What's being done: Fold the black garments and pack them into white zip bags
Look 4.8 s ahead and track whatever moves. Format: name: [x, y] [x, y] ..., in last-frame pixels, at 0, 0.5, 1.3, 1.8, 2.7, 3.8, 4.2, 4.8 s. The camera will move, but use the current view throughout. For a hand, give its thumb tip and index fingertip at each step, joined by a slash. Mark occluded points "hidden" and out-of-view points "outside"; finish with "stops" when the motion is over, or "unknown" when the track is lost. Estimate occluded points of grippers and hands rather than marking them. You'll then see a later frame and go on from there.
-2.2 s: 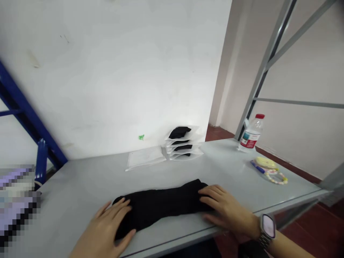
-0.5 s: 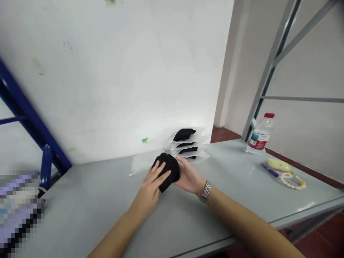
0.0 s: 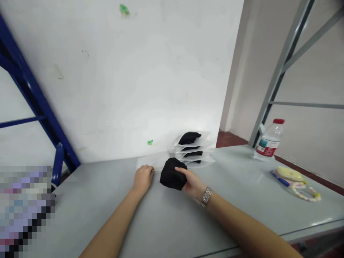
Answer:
black garment: [173, 174] [168, 186] [165, 179] [171, 193] [176, 181] [182, 202] [171, 199] [173, 208]
white zip bag: [153, 162] [143, 176] [162, 183] [155, 177] [150, 162] stops
left hand: [153, 172]/[156, 172] [154, 172]/[155, 176] [177, 190]/[177, 188] [142, 175]/[139, 167] [148, 173]/[155, 171] [171, 199]/[163, 180] [124, 184]/[122, 184] [143, 215]/[145, 208]
right hand: [176, 168]/[173, 166] [168, 178]/[166, 176] [168, 179]/[164, 174] [172, 183]/[168, 179] [178, 170]/[177, 171] [211, 202]/[197, 188] [215, 181]/[214, 183] [215, 176]/[214, 179]

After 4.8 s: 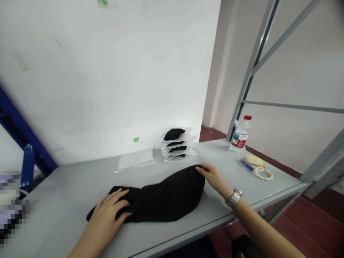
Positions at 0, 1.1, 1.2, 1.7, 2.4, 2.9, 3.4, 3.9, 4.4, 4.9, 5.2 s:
black garment: [159, 200] [155, 191] [155, 188] [156, 203] [157, 206] [153, 203] stops
black garment: [174, 134] [174, 134] [174, 134] [174, 134] [174, 134] [174, 134] [174, 134] [171, 136] [147, 168] [170, 150] [172, 152]
white zip bag: [177, 135] [177, 135] [177, 135] [177, 135] [177, 135] [177, 135] [177, 135] [174, 137] [144, 166] [140, 156] [140, 157]
left hand: [130, 210]/[132, 203] [131, 216]/[136, 210] [128, 210]/[132, 203] [133, 226]/[131, 196] [154, 166]/[156, 163] [149, 214]/[142, 189] [135, 171]/[135, 165] [138, 178]/[138, 171] [127, 165]/[131, 166] [134, 167]/[130, 156] [136, 164]/[136, 159]
right hand: [196, 167]/[195, 170] [187, 196]/[183, 197] [189, 191]/[184, 192] [190, 175]/[187, 172] [183, 189]/[178, 187] [180, 208]/[175, 188] [180, 150]/[179, 148] [173, 138]/[169, 133] [149, 174]/[141, 173] [172, 154]/[174, 148] [172, 150]/[175, 147]

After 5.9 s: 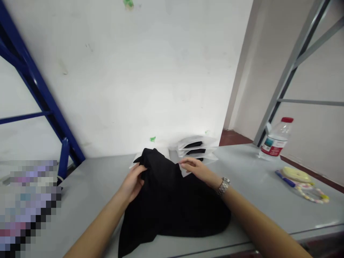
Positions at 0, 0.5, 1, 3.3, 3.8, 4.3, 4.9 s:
black garment: [161, 173] [165, 176] [175, 198] [174, 204] [174, 201] [169, 215] [169, 215]
black garment: [193, 144] [193, 144] [193, 144] [193, 144] [193, 144] [193, 144] [172, 150]
white zip bag: [196, 143] [196, 143] [196, 143] [196, 143] [196, 143] [195, 142] [174, 148]
left hand: [150, 166]/[149, 164] [146, 164]/[146, 162] [134, 217]/[134, 192] [130, 211]/[132, 203] [137, 162]/[133, 163] [172, 203]/[173, 180] [154, 167]/[165, 171]
right hand: [182, 166]/[179, 162] [186, 168]/[187, 159] [224, 196]/[211, 179] [183, 175]/[180, 169] [214, 177]/[215, 180] [200, 153]/[193, 151] [178, 153]/[174, 146]

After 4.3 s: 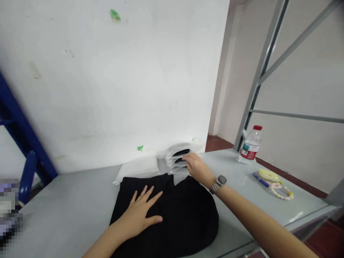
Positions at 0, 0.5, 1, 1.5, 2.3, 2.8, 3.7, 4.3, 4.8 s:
black garment: [181, 152] [160, 160] [167, 187] [163, 184] [156, 195] [157, 193] [167, 194] [145, 235] [153, 158]
white zip bag: [183, 150] [162, 158] [139, 165] [137, 170] stops
left hand: [161, 218]/[162, 192] [141, 180]/[153, 183] [129, 163]/[129, 154] [144, 172]/[146, 171] [141, 191]/[142, 186] [148, 184]/[152, 182] [128, 181]/[125, 178] [97, 202]/[96, 197] [97, 163]/[101, 154]
right hand: [188, 162]/[182, 160] [167, 162]/[163, 155] [172, 195]/[166, 188] [169, 185]/[165, 175] [178, 172]/[175, 167] [163, 199]/[163, 177] [202, 185]/[198, 182] [198, 229]/[194, 217] [210, 149]/[203, 148]

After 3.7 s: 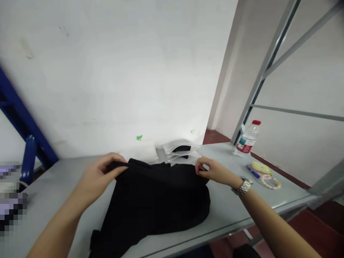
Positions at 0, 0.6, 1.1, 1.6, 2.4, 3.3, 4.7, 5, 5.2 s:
black garment: [164, 178] [143, 209] [153, 142] [163, 197] [166, 199] [166, 199] [166, 199] hidden hidden
black garment: [182, 148] [182, 148] [182, 148] [182, 148] [179, 145] [175, 158] [158, 164] [161, 197] [160, 199]
white zip bag: [181, 146] [181, 146] [181, 146] [181, 146] [176, 143] hidden [137, 153] stops
left hand: [127, 166]/[124, 164] [98, 182]/[96, 179] [97, 147]/[100, 139] unknown
right hand: [197, 173]/[193, 170] [191, 210]/[187, 199] [207, 139]/[200, 138] [211, 183]/[202, 187] [182, 148]/[177, 141] [181, 152]/[182, 144] [198, 144]/[193, 144] [192, 181]/[189, 166] [201, 233]/[185, 197]

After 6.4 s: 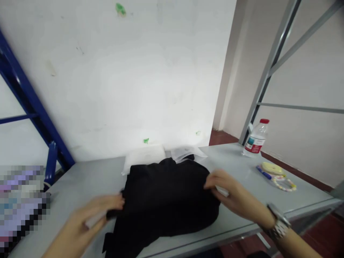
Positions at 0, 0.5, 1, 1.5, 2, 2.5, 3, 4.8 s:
black garment: [164, 197] [163, 204] stops
black garment: [190, 157] [190, 157] [186, 155] [183, 141] [154, 176] [174, 159] [164, 173] [166, 171]
white zip bag: [188, 153] [188, 153] [185, 151] [181, 141] [144, 157] [144, 148] stops
left hand: [114, 217]/[122, 211] [137, 173]/[129, 166] [158, 193]/[159, 176] [159, 188]/[159, 174] [137, 161]/[139, 164] [159, 170]/[164, 167] [152, 173]/[157, 169] [115, 208]/[125, 202]
right hand: [212, 189]/[205, 190] [195, 169]/[195, 156] [189, 156]/[184, 155] [189, 144]/[186, 139] [170, 184]/[163, 180] [175, 166]/[173, 160] [175, 164]/[173, 159] [216, 163]/[215, 162]

